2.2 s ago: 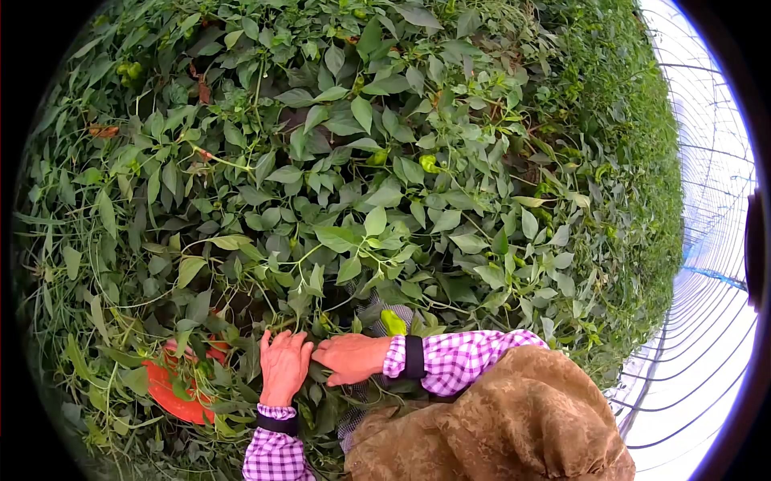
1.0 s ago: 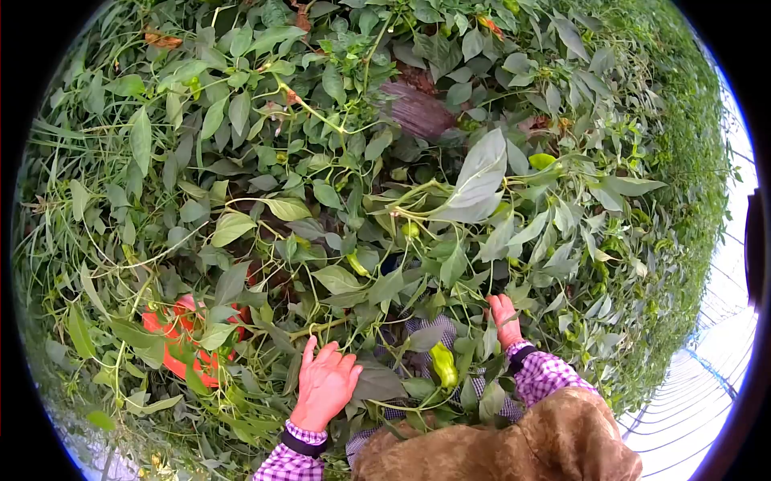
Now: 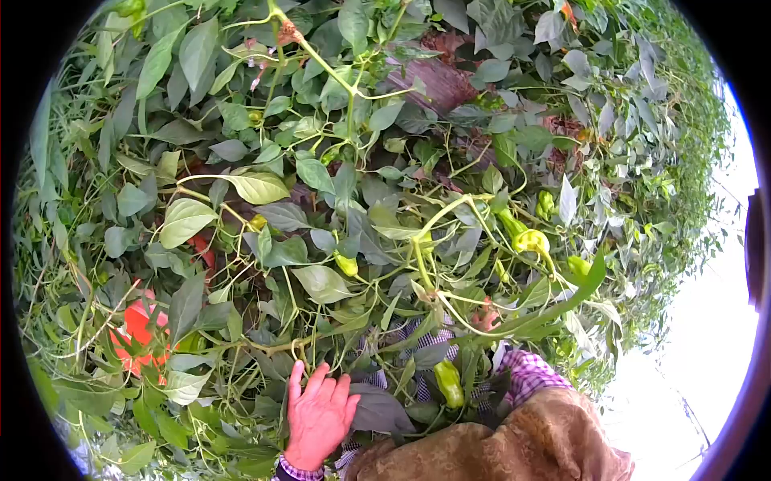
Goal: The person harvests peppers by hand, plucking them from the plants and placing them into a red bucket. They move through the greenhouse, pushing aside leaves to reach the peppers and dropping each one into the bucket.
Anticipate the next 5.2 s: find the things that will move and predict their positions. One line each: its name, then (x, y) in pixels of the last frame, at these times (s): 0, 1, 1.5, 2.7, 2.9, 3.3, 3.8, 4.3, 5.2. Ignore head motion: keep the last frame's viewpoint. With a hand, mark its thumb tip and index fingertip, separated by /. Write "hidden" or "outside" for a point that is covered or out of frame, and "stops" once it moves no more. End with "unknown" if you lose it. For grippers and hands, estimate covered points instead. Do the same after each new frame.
left hand: (354, 395)/(346, 376) (356, 395)/(351, 383) (337, 452)/(332, 431) outside outside outside outside/(406, 480) outside (391, 470)/(383, 467)
right hand: (476, 310)/(477, 300) (446, 345)/(453, 320) (460, 345)/(457, 327) (519, 408)/(525, 370) (495, 412)/(491, 378) (394, 443)/(373, 405) outside/(282, 471) (370, 470)/(347, 442) outside

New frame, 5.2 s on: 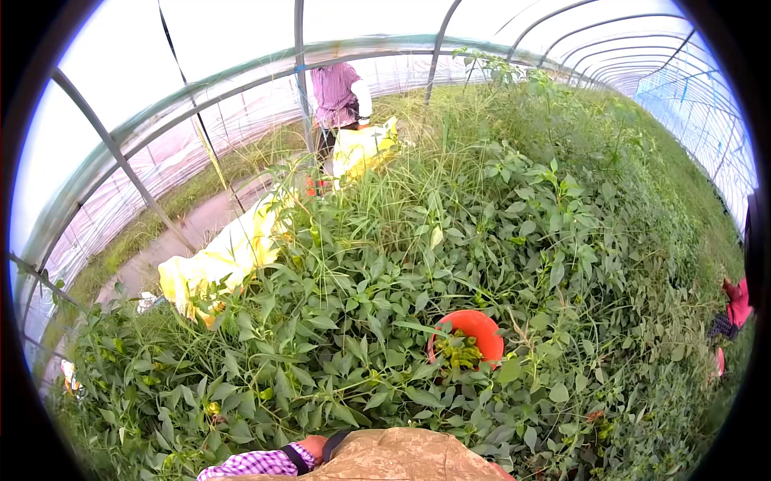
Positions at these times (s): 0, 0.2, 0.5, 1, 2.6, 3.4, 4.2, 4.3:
right hand: (506, 348)/(457, 325) (483, 325)/(452, 323) (478, 358)/(464, 318) (452, 360)/(432, 327) (422, 358)/(432, 368) (460, 441)/(460, 434) (457, 473)/(456, 464) (457, 472)/(457, 463)

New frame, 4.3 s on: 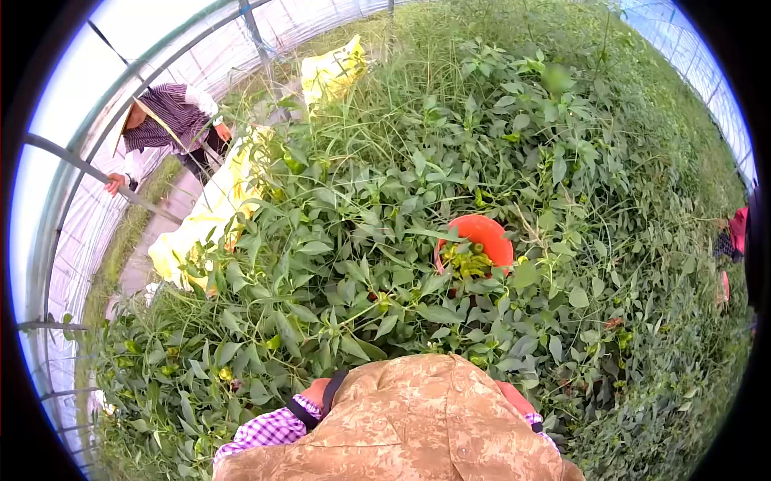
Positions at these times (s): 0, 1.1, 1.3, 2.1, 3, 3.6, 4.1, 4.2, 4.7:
left hand: (342, 395)/(345, 381) (309, 356)/(307, 355) (298, 317)/(288, 316) (219, 354)/(222, 354) (254, 386)/(254, 376) (343, 350)/(343, 339) (299, 342)/(296, 331) (290, 345)/(283, 330) (285, 345)/(282, 335)
right hand: (486, 394)/(485, 383) (484, 355)/(481, 346) (507, 341)/(507, 326) (389, 309)/(388, 304) (309, 335)/(298, 315) (325, 348)/(313, 326) (382, 337)/(384, 334) (397, 329)/(402, 329) (361, 309)/(368, 293)

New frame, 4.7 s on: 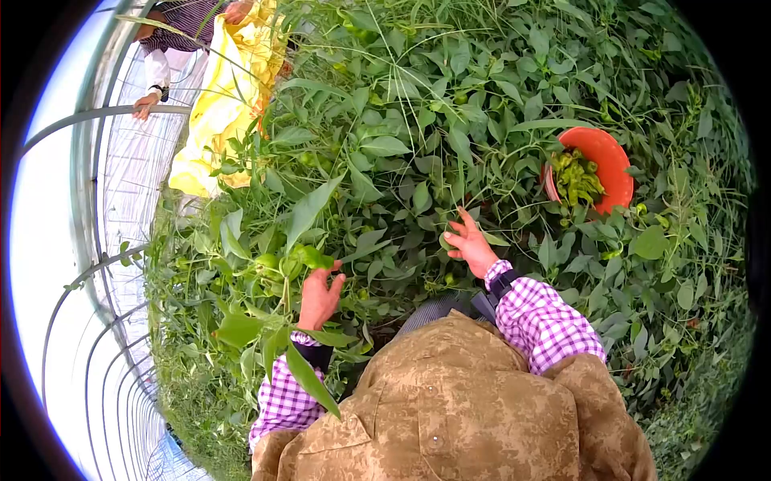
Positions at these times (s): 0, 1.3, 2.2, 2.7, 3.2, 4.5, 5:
left hand: (341, 274)/(338, 260) (322, 315)/(320, 292) (313, 297)/(313, 275) (309, 297)/(308, 276) (318, 314)/(312, 293) (339, 328)/(326, 310) (346, 324)/(332, 307)
right hand: (446, 231)/(457, 207) (541, 299)/(543, 289) (562, 307)/(564, 299) (576, 300)/(578, 297) (528, 199)/(525, 195) (358, 240)/(359, 235) (300, 241)/(310, 243)

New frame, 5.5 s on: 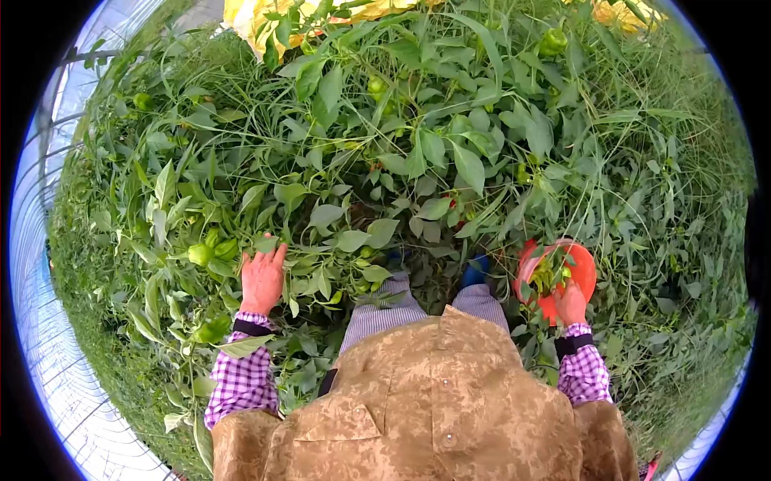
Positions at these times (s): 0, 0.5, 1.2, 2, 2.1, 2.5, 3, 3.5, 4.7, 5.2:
long green pepper: (553, 43) (553, 43) hidden hidden hidden hidden hidden hidden hidden (523, 36)
left hand: (277, 267)/(282, 242) (279, 268)/(284, 240) (285, 266)/(293, 237) (320, 292)/(318, 267) (322, 291)/(315, 271) (363, 276)/(356, 263) (640, 224)/(629, 199) (509, 225)/(529, 204) (549, 57)/(561, 42) (536, 25)/(528, 18)
right hand: (553, 282)/(561, 275) (507, 294)/(507, 288) (543, 331)/(543, 327) (571, 328)/(570, 323) (573, 331)/(573, 326) (579, 338)/(576, 334) (604, 309)/(602, 304) (610, 258)/(603, 248) (559, 213)/(557, 203) (576, 178)/(572, 168)

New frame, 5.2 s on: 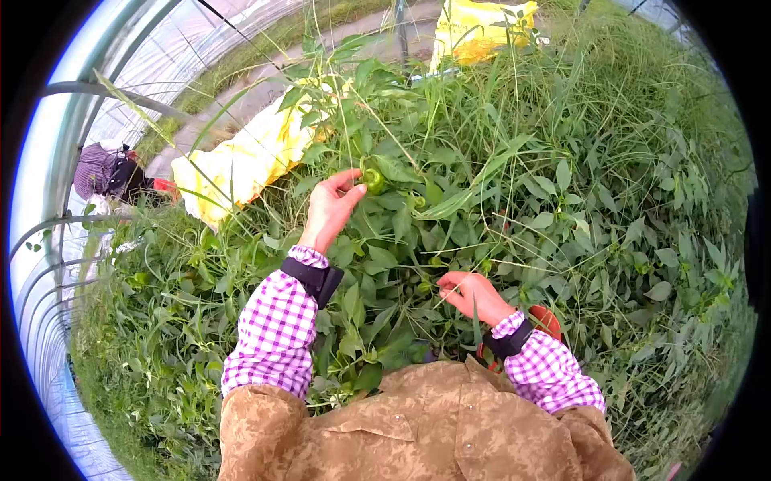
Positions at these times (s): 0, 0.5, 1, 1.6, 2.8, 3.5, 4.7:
long green pepper: (373, 180) (371, 223) (519, 340) hidden hidden hidden hidden
left hand: (360, 185)/(359, 175) (375, 164)/(373, 168) (519, 300)/(522, 308) (406, 174)/(394, 153) (326, 285)/(330, 269) (315, 282)/(314, 275) (447, 281)/(461, 267)
right hand: (445, 291)/(444, 280) (488, 319)/(486, 309) (505, 360)/(517, 300) (542, 356)/(548, 343) (446, 299)/(437, 289) (490, 300)/(479, 291) (523, 310)/(521, 302)

